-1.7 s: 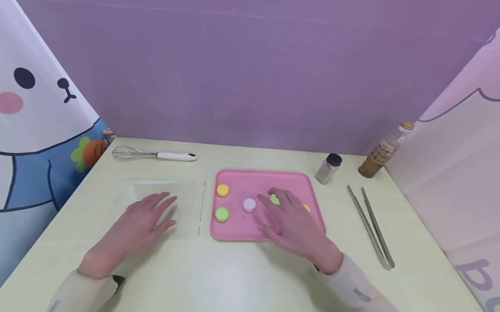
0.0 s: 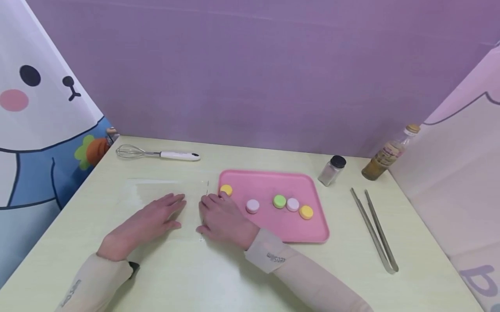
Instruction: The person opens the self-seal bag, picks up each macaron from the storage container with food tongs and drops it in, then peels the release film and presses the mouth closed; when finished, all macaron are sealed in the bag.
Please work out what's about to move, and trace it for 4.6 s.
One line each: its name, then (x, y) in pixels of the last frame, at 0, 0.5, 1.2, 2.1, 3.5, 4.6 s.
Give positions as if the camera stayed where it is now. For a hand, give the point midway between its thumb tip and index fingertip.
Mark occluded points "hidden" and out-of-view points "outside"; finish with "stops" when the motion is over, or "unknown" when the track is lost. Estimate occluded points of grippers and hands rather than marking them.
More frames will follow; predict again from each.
left hand: (182, 214) (180, 215) (178, 212) (172, 206) (167, 210) (157, 205)

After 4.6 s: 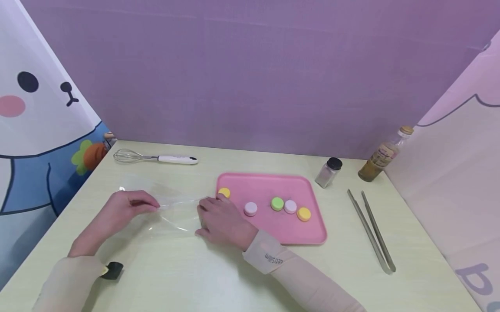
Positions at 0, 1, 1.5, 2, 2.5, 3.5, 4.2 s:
right hand: (196, 222) (217, 220) (268, 224) (328, 236) (371, 243) (379, 235) (377, 233)

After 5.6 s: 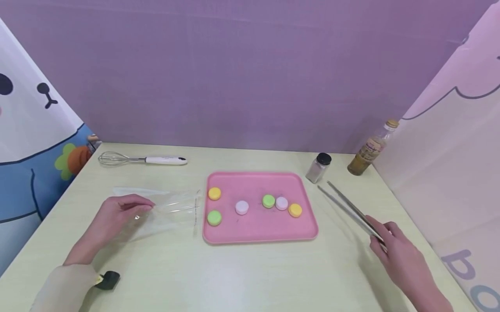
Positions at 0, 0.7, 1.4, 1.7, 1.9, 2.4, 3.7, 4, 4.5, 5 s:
metal food tongs: (359, 218) (347, 236) (340, 233) (339, 232) (339, 232) (336, 233) (258, 221) (247, 219) (224, 218) (207, 219)
yellow macaron: (295, 210) (295, 210) (295, 210) (295, 210) (295, 210) (290, 211) (214, 213) (203, 212) (179, 216) (163, 219)
right hand: (368, 228) (360, 248) (347, 241) (345, 240) (345, 240) (343, 242) (270, 227) (258, 223) (233, 220) (218, 221)

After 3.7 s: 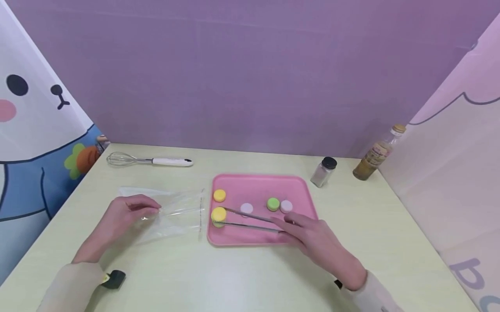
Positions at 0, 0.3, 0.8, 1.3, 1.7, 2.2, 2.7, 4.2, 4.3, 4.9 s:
metal food tongs: (263, 224) (252, 221) (229, 220) (212, 220) (204, 218) (193, 217) (186, 217) (220, 214) (225, 214) (255, 218)
yellow macaron: (219, 214) (208, 213) (184, 216) (168, 219) (159, 220) (148, 221) (141, 222) (138, 225) stops
right hand: (275, 229) (263, 225) (238, 222) (222, 223) (216, 219) (208, 215) (193, 220) (231, 216) (236, 215) (270, 221)

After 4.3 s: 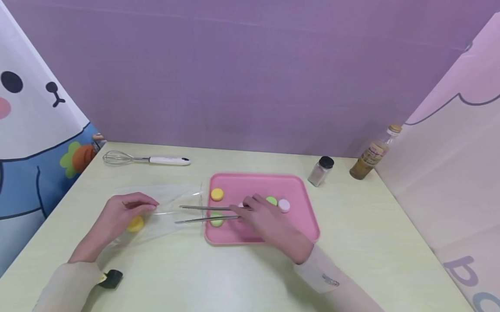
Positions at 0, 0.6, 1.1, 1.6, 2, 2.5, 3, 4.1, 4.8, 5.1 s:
metal food tongs: (223, 213) (253, 217) (280, 227) (276, 232) (270, 230) (261, 225) (258, 225) (230, 215) (203, 209) (199, 208)
green macaron: (216, 218) (216, 218) (216, 218) (216, 218) (216, 218) (216, 218) (217, 218) (187, 211) (161, 211) (158, 209)
right hand: (234, 214) (268, 220) (292, 232) (285, 236) (279, 235) (269, 230) (267, 229) (242, 217) (217, 210) (210, 209)

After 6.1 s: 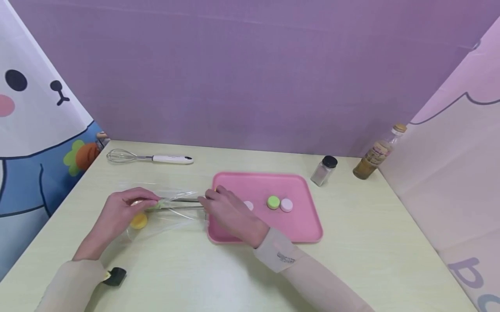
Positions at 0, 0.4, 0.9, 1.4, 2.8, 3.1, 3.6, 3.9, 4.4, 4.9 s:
metal food tongs: (191, 204) (186, 203) (198, 205) (221, 211) (281, 226) (294, 229) (300, 230) (297, 229) (288, 223) (285, 220)
right hand: (206, 205) (200, 204) (211, 205) (231, 213) (290, 235) (303, 237) (309, 238) (304, 235) (292, 229) (290, 227)

